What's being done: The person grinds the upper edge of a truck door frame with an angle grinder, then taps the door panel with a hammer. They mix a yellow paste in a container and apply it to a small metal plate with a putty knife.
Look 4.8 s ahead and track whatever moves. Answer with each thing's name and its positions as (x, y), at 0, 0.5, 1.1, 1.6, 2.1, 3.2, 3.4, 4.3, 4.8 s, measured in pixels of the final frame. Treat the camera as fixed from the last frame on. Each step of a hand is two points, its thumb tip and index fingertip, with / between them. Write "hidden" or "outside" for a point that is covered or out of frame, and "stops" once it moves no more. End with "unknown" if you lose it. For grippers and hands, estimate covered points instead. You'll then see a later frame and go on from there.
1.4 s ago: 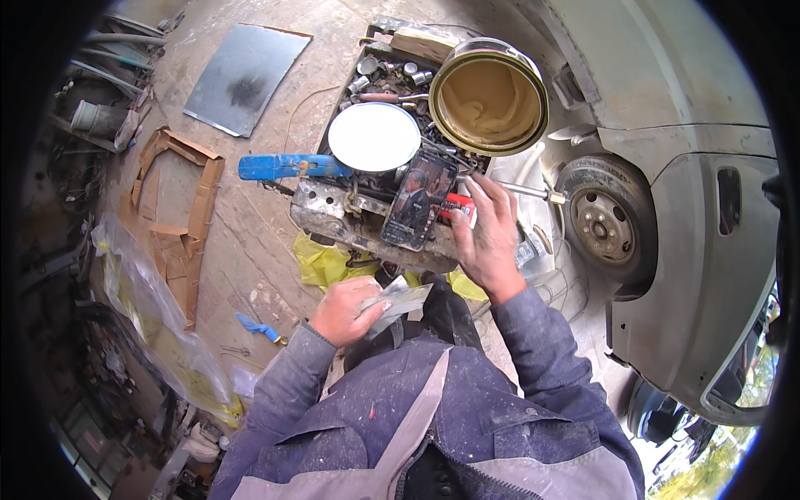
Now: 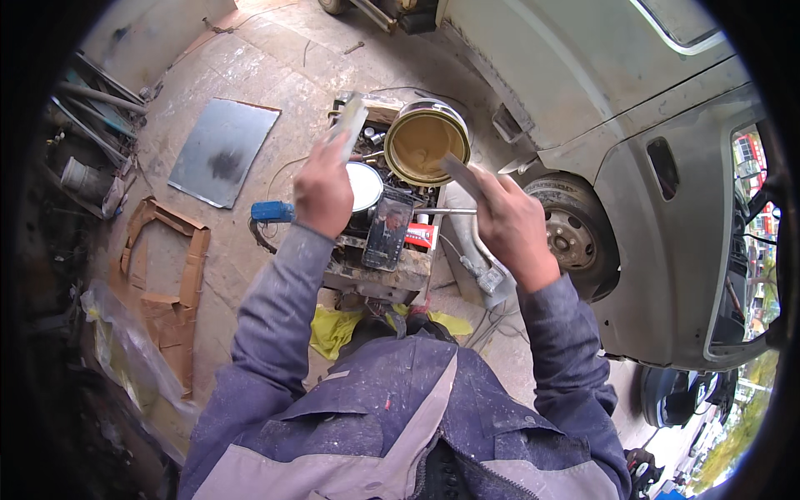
metal putty plate: (350, 125) (414, 105) (414, 109) (411, 108) (401, 117) (340, 149) (346, 181) (402, 240) (409, 255)
metal putty scraper: (464, 177) hidden hidden hidden (404, 163) (418, 184) (436, 181) (478, 218) (495, 249)
left hand: (340, 165)/(345, 130) (402, 179)/(415, 109) (396, 172)/(412, 108) (395, 176)/(413, 107) (394, 180)/(408, 108) (329, 167)/(322, 140) (326, 189)/(310, 166) (380, 230)/(414, 201) (380, 243)/(426, 214)
right hand: (486, 201)/(478, 171) (420, 152)/(424, 151) (408, 151)/(412, 142) (416, 149)/(419, 147) (414, 149)/(406, 150) (429, 183)/(428, 165) (447, 185)/(447, 164) (491, 239)/(477, 224) (515, 269)/(501, 259)

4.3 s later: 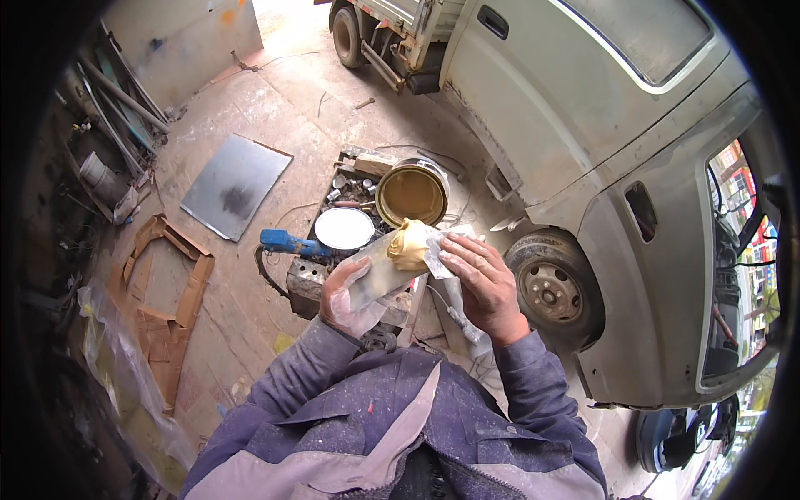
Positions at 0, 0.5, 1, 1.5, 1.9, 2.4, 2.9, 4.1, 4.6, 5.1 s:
metal putty plate: (381, 269) (386, 281) (421, 272) (416, 286) (410, 283) (419, 274) (433, 275) (409, 261) (430, 281) (430, 283)
metal putty scraper: (444, 251) (457, 277) (500, 250) (470, 264) (459, 269) (497, 273) (486, 267) (498, 281) (483, 271) (503, 274)
left hand: (363, 257)/(395, 239) (362, 268)/(404, 249) (395, 263)/(422, 243) (400, 269)/(427, 256) (392, 268)/(420, 253) (399, 262)/(422, 244) (415, 265)/(437, 252) (391, 251)/(415, 240) (413, 268)/(432, 256) (412, 270)/(431, 259)
right hand: (456, 270)/(442, 256) (476, 295)/(461, 284) (504, 281)/(510, 253) (482, 304)/(479, 273) (474, 314)/(469, 277) (501, 294)/(509, 269) (488, 306)/(495, 280) (506, 278)/(503, 264) (481, 298)/(487, 275) (503, 288)/(513, 264)

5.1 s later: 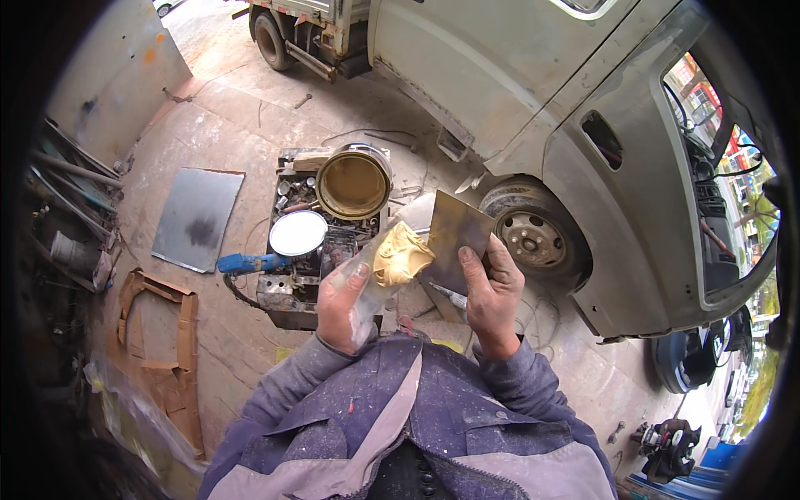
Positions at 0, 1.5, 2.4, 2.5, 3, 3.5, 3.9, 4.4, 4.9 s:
metal putty plate: (385, 269) (285, 325) (280, 328) (285, 324) (333, 310) (366, 319) (370, 321) (367, 319) (357, 318)
metal putty scraper: (458, 240) (280, 280) (279, 283) (285, 279) (334, 269) (370, 274) (377, 275) (373, 272) (362, 271)
red hardener tube: hidden (367, 264) (412, 281) (412, 298) (397, 327) (415, 336) stops
left hand: (361, 261)/(381, 243) (253, 336)/(270, 316) (252, 336)/(267, 314) (257, 331)/(273, 310) (306, 317)/(319, 301) (339, 323)/(350, 310) (343, 324)/(356, 311) (340, 321)/(354, 307) (327, 321)/(341, 305)
right hand: (461, 256)/(466, 227) (378, 268)/(375, 254) (408, 294)/(411, 282) (408, 306)/(408, 294) (390, 322)/(386, 321) (409, 329)/(405, 330) stops

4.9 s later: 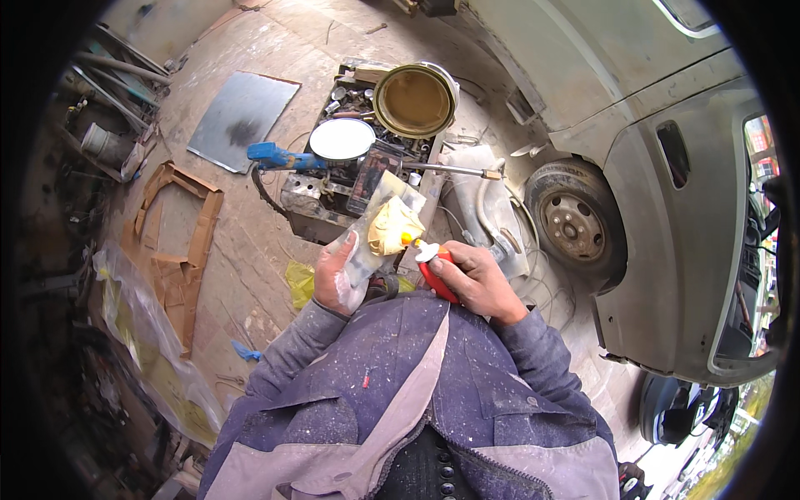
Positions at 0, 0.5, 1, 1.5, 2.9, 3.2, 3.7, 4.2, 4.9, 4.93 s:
metal putty plate: (381, 239) (333, 243) (332, 249) (366, 249) (439, 193) (443, 175) (438, 164) (459, 202) (452, 163) (451, 158)
metal putty scraper: (400, 190) (338, 196) (338, 201) (389, 199) (465, 231) (521, 197) (463, 233) (536, 180) (485, 192) (481, 193)
red hardener tube: (438, 271) (415, 189) (406, 170) (455, 176) stops
left hand: (348, 233)/(368, 221) (299, 248)/(322, 228) (297, 254)/(319, 237) (330, 237)/(362, 223) (387, 173)/(430, 167) (410, 175)/(429, 159) (407, 168)/(428, 149) (413, 175)/(456, 172) (406, 157)/(444, 151) (404, 154)/(440, 147)
right hand: (436, 260)/(430, 258) (429, 183)/(423, 181) (419, 171)/(421, 167) (424, 217)/(404, 208) (465, 261)/(452, 242) (514, 232)/(521, 204) (487, 247)/(477, 219) (523, 213)/(536, 172) (492, 230)/(478, 200) (487, 235)/(468, 207)

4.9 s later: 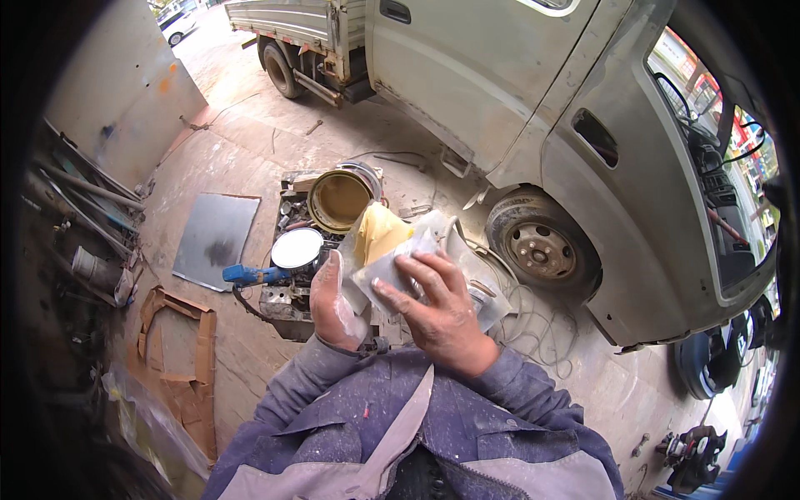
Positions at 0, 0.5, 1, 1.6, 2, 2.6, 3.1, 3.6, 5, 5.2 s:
metal putty plate: (368, 245) (380, 248) (392, 268) (372, 268) (348, 258) (338, 266) (361, 291) (337, 261) (305, 341) (305, 348)
metal putty scraper: (396, 265) (391, 276) (448, 219) (437, 256) (401, 270) (399, 282) (405, 275) (359, 290) (341, 328) (329, 326)
left hand: (329, 254)/(359, 239) (356, 266)/(365, 239) (342, 262)/(373, 246) (334, 265)/(364, 249) (319, 271)/(337, 250) (300, 284)/(324, 262) (320, 290)/(345, 270) (293, 280)/(325, 266) (271, 352)/(288, 327) (270, 364)/(291, 345)
right hand: (416, 296)/(385, 280) (413, 298)/(390, 272) (452, 251)/(450, 216) (450, 270)/(433, 241) (420, 291)/(404, 265) (424, 291)/(407, 269) (412, 296)/(396, 265) (375, 319)/(346, 300) (368, 330)/(336, 313) (353, 342)/(316, 331)

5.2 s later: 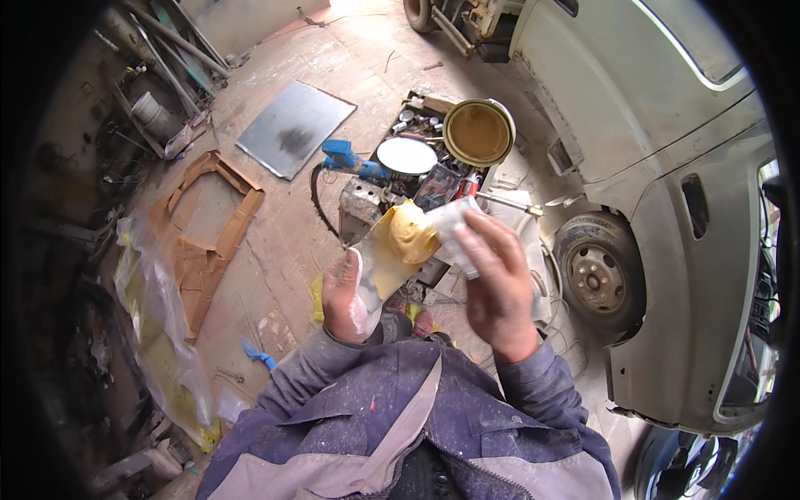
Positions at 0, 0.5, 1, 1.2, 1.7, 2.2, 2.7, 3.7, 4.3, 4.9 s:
metal putty plate: (392, 251) (324, 240) (215, 193) (186, 173) (184, 151) (236, 98) (272, 62) (271, 81) (284, 80) (302, 98)
metal putty scraper: (452, 235) (388, 228) (231, 189) (199, 182) (197, 148) (249, 78) (271, 59) (273, 52) (306, 85) (346, 96)
left hand: (347, 252)/(375, 243) (287, 264)/(306, 242) (203, 206)/(218, 191) (174, 188)/(186, 172) (162, 161)/(180, 155) (218, 96)/(238, 91) (254, 58)/(271, 64) (257, 64)/(272, 70) (273, 62)/(291, 69) (295, 75)/(311, 88)
right hand: (462, 264)/(444, 232) (403, 243)/(393, 226) (242, 203)/(230, 185) (212, 197)/(196, 179) (210, 148)/(201, 139) (252, 90)/(247, 69) (258, 83)/(253, 59) (260, 68)/(278, 52) (297, 95)/(310, 85) (405, 177)/(450, 181)

